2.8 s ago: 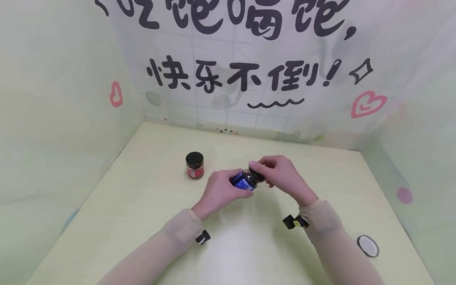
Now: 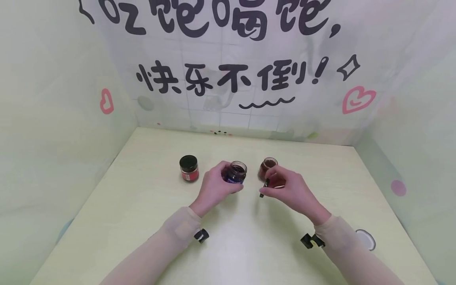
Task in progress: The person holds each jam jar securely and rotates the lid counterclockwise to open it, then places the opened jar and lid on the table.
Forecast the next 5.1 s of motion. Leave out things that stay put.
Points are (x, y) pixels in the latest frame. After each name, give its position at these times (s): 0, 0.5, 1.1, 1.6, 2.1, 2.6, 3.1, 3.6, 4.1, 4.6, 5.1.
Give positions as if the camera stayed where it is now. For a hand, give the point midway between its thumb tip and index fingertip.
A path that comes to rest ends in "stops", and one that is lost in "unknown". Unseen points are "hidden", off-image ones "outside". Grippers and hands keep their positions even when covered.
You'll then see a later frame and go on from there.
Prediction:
blue-labeled jam jar: (235, 173) (233, 172) (228, 171) (228, 165) (229, 166) (230, 168) stops
black jar lid with stained inside: (264, 188) (277, 203) (294, 219) (315, 230) (327, 237) (334, 243) (333, 245) (332, 244) (333, 250) hidden hidden
left hand: (233, 177) (230, 175) (226, 173) (225, 167) (225, 166) (227, 169) (226, 170) (220, 170) (212, 173) (193, 183) (180, 176)
right hand: (256, 185) (271, 202) (291, 224) (304, 223) (314, 238) (322, 246) (324, 247) (318, 235) (293, 206) (275, 194) (263, 186)

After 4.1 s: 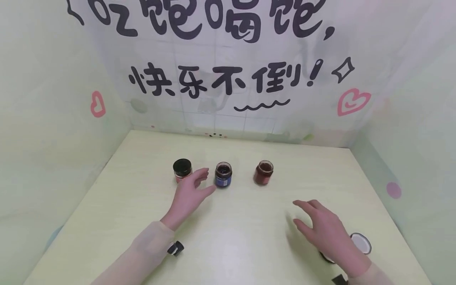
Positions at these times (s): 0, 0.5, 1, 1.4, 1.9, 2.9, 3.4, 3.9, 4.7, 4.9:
red-labeled jam jar: (183, 173) (183, 173) (183, 173) (183, 173) (183, 174) (184, 176) (194, 177) (200, 178) (220, 186) (224, 188)
black jar lid: (182, 165) (182, 165) (182, 165) (182, 165) (181, 167) (185, 169) (196, 169) (205, 170) (230, 177) (235, 179)
left hand: (206, 177) (187, 187) (174, 180) (173, 177) (177, 174) (184, 178) (192, 178) (196, 178) (218, 189) (222, 191)
right hand: (288, 210) (270, 198) (258, 190) (251, 185) (247, 180) (239, 176) (237, 175) (236, 174) (232, 170) (231, 174)

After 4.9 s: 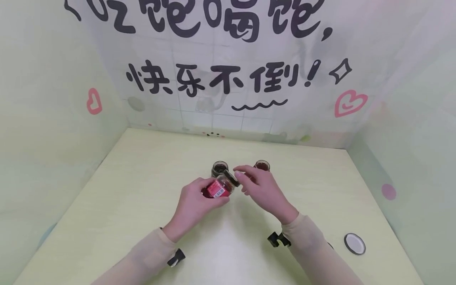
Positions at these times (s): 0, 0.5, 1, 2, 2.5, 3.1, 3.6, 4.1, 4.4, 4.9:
red-labeled jam jar: (220, 187) (226, 191) (228, 192) (229, 195) (230, 195) (229, 195) (228, 198) stops
black jar lid: (231, 178) (238, 183) (241, 182) (242, 184) (244, 184) (243, 185) (243, 190) stops
left hand: (218, 190) (223, 193) (226, 194) (229, 197) (231, 197) (229, 198) (228, 201) stops
right hand: (227, 173) (226, 179) (228, 179) (231, 182) (233, 183) (234, 178) (232, 185) (230, 186) (230, 187) (232, 183)

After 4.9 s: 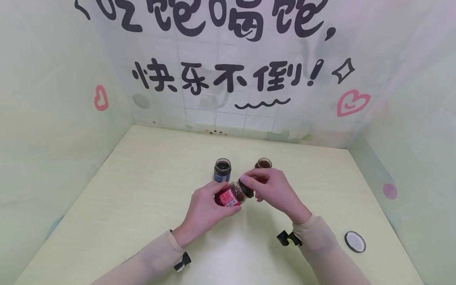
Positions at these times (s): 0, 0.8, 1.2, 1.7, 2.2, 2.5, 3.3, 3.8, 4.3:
red-labeled jam jar: (230, 196) (230, 198) (229, 199) (229, 200) (228, 203) (227, 200) (200, 182) (188, 174) (186, 174)
black jar lid: (246, 188) (244, 189) (244, 191) (245, 193) (242, 198) (243, 198) (282, 206) (303, 212) (308, 213)
left hand: (230, 198) (230, 200) (230, 201) (228, 203) (226, 206) (223, 203) (200, 184) (188, 174) (185, 174)
right hand: (235, 179) (233, 186) (233, 187) (231, 187) (229, 192) (232, 192) (279, 210) (298, 220) (300, 212)

